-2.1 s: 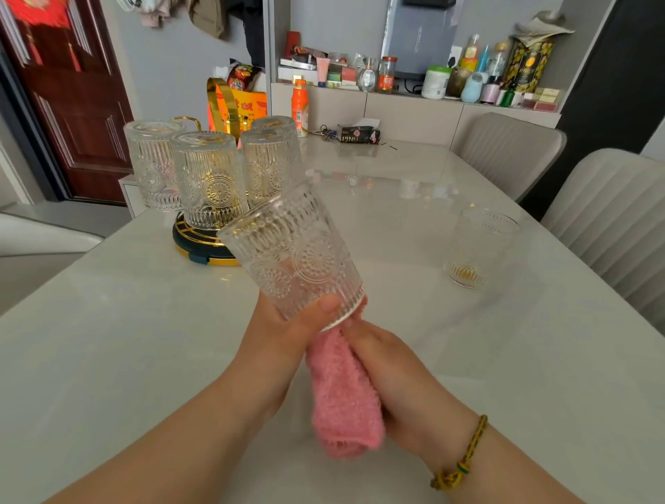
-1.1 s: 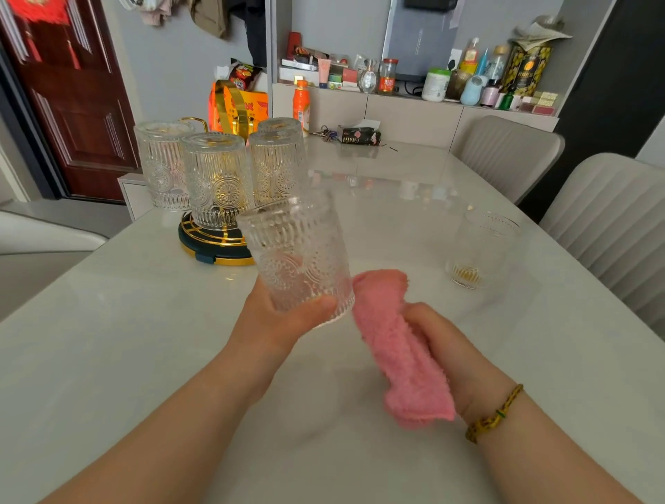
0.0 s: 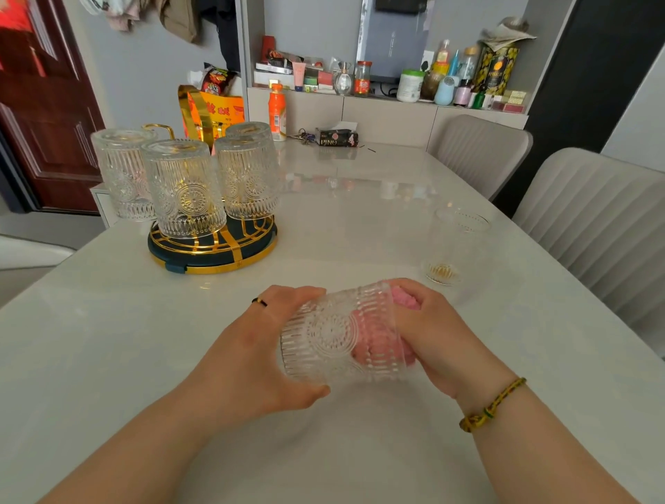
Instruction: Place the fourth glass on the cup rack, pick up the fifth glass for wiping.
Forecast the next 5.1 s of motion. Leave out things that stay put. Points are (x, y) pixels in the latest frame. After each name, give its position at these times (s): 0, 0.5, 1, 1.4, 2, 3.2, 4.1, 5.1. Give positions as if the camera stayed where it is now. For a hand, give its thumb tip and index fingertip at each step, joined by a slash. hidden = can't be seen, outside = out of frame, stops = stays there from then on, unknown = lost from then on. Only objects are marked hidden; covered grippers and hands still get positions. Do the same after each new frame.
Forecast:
clear embossed drinking glass: (343, 335) (341, 332) (322, 319) (320, 329) (315, 332) (319, 316) (320, 324) (231, 261)
pink cleaning cloth: (382, 327) (396, 308) (361, 337) (369, 309) (366, 313) (360, 333) (371, 306) (332, 294)
left hand: (331, 406)/(333, 301) (301, 290)/(355, 321) (286, 314)/(294, 262) (283, 273)/(315, 294) (288, 275)/(325, 304) (288, 268)/(304, 267) (276, 270)/(331, 306) (186, 216)/(182, 206)
right hand: (360, 306)/(357, 285) (372, 290)/(379, 285) (340, 300)/(324, 302) (352, 296)/(360, 288) (343, 296)/(363, 295) (345, 289)/(345, 297) (351, 294)/(368, 285) (304, 310)/(307, 269)

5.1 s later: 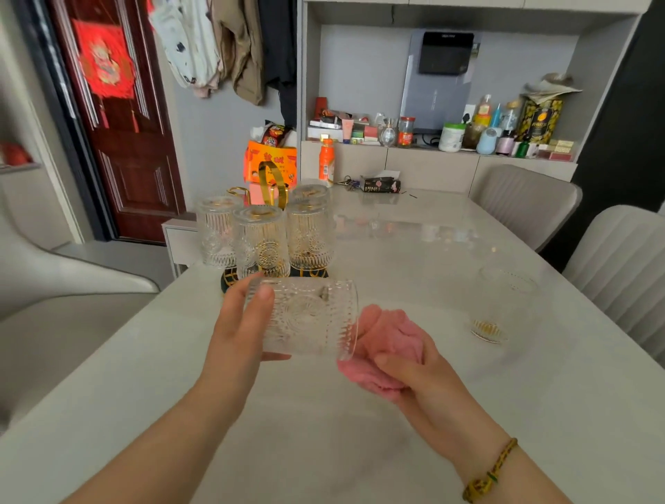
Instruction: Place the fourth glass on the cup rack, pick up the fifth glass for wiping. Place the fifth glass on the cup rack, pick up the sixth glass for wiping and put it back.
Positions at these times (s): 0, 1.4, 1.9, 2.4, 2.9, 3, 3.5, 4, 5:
clear embossed drinking glass: (306, 317) (233, 185) (235, 194) stops
clear embossed drinking glass: (501, 304) (501, 304) (501, 304) (501, 304) (501, 304) (501, 304) (498, 302) (472, 297) (350, 339)
pink cleaning cloth: (384, 348) hidden (348, 340) (353, 342) (524, 371) (550, 357) (560, 374) (548, 355) (398, 359)
left hand: (274, 280)/(269, 268) (255, 174)/(229, 155) (256, 197)/(244, 178) (238, 164)/(234, 159) (411, 324)/(416, 324) (446, 332)/(443, 321) (514, 331)/(469, 278) (489, 313)/(446, 272) (363, 358)/(356, 327)

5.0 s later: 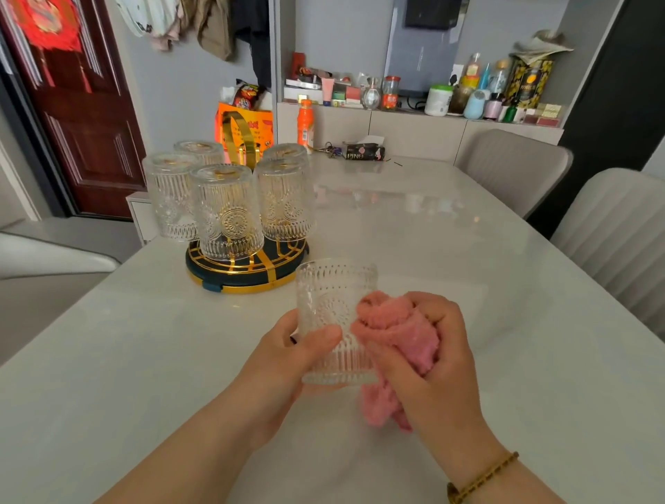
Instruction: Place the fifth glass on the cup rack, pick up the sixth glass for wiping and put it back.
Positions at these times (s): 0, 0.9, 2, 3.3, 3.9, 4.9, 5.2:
clear embossed drinking glass: (336, 320) (322, 308) (334, 314) (353, 324) (345, 316) (331, 309) (353, 326)
pink cleaning cloth: (395, 343) (388, 377) (377, 351) (413, 339) (398, 352) (390, 348) (415, 338)
left hand: (352, 343)/(342, 304) (327, 325)/(338, 304) (354, 348)/(355, 319) (357, 358)/(386, 328) (342, 360)/(376, 323) (340, 343)/(358, 320) (356, 361)/(371, 328)
right hand: (344, 340)/(393, 312) (361, 343)/(391, 336) (359, 349)/(366, 324) (395, 311)/(422, 309) (377, 320)/(412, 326) (392, 337)/(397, 311) (401, 311)/(412, 302)

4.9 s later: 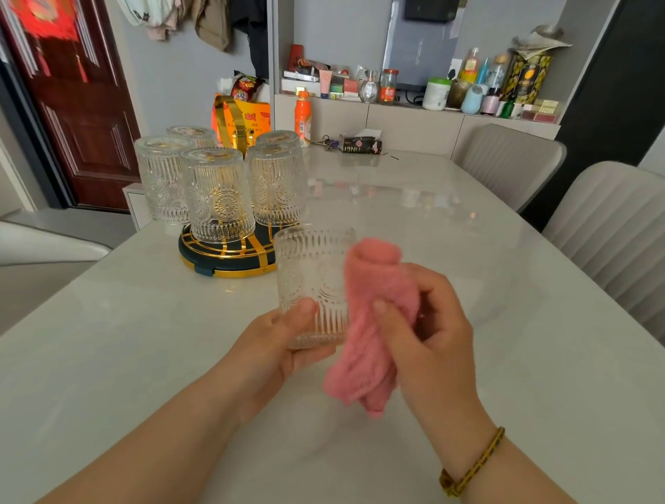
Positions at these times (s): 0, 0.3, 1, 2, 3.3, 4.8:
clear embossed drinking glass: (315, 284) (335, 300) (325, 290) (315, 282) (329, 290) (332, 298)
pink cleaning cloth: (370, 320) (395, 312) (382, 324) (367, 338) (380, 325) (379, 320)
left hand: (320, 312)/(344, 300) (333, 328)/(356, 307) (321, 306)/(347, 297) (303, 289)/(333, 277) (320, 307)/(360, 289) (335, 334)/(359, 315)
right hand: (372, 310)/(377, 285) (382, 287)/(393, 277) (376, 292)/(391, 297) (364, 311)/(371, 298) (376, 308)/(384, 287) (369, 303)/(379, 285)

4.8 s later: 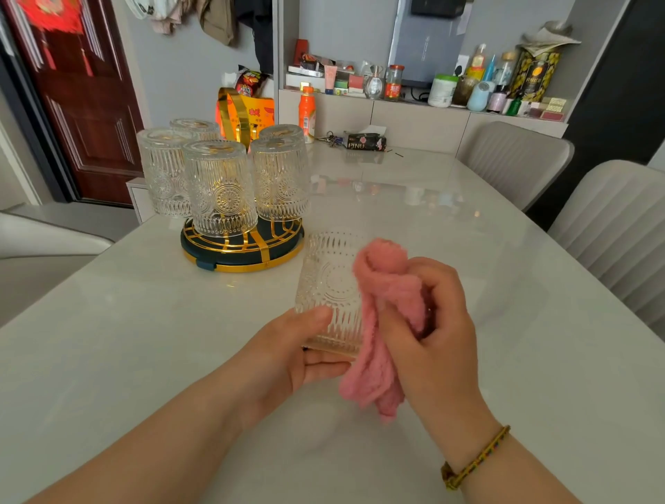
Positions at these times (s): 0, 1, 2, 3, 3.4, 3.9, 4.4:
clear embossed drinking glass: (335, 293) (325, 278) (319, 283) (322, 278) (340, 287) (361, 329) (349, 328)
pink cleaning cloth: (382, 317) (372, 331) (362, 319) (363, 339) (406, 306) (437, 319) (414, 299)
left hand: (337, 330)/(361, 311) (310, 308)/(352, 290) (328, 314)/(349, 297) (307, 303)/(342, 280) (316, 313)/(364, 292) (336, 375)/(363, 320) (318, 358)/(365, 318)
right hand: (372, 299)/(383, 281) (368, 320)/(377, 299) (356, 326)/(353, 308) (363, 299)/(379, 303) (394, 271)/(413, 269) (408, 298)/(410, 286) (368, 272)/(366, 260)

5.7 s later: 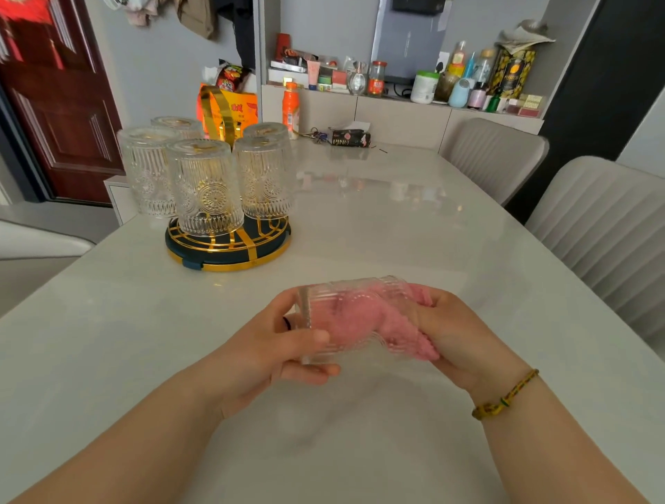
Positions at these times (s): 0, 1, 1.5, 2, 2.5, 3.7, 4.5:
clear embossed drinking glass: (356, 319) (334, 321) (328, 326) (337, 320) (344, 323) (344, 315) (339, 325)
pink cleaning cloth: (374, 319) (338, 320) (333, 323) (348, 318) (361, 327) (361, 322) (351, 326)
left hand: (331, 348)/(339, 295) (294, 273)/(339, 304) (305, 290)/(331, 295) (327, 307)/(331, 289) (315, 360)/(327, 271) (310, 351)/(317, 247) (325, 339)/(326, 281)
right hand: (368, 319)/(361, 306) (341, 318)/(350, 310) (332, 333)/(330, 286) (336, 322)/(333, 297) (341, 315)/(343, 306) (359, 305)/(345, 296) (333, 331)/(330, 319)

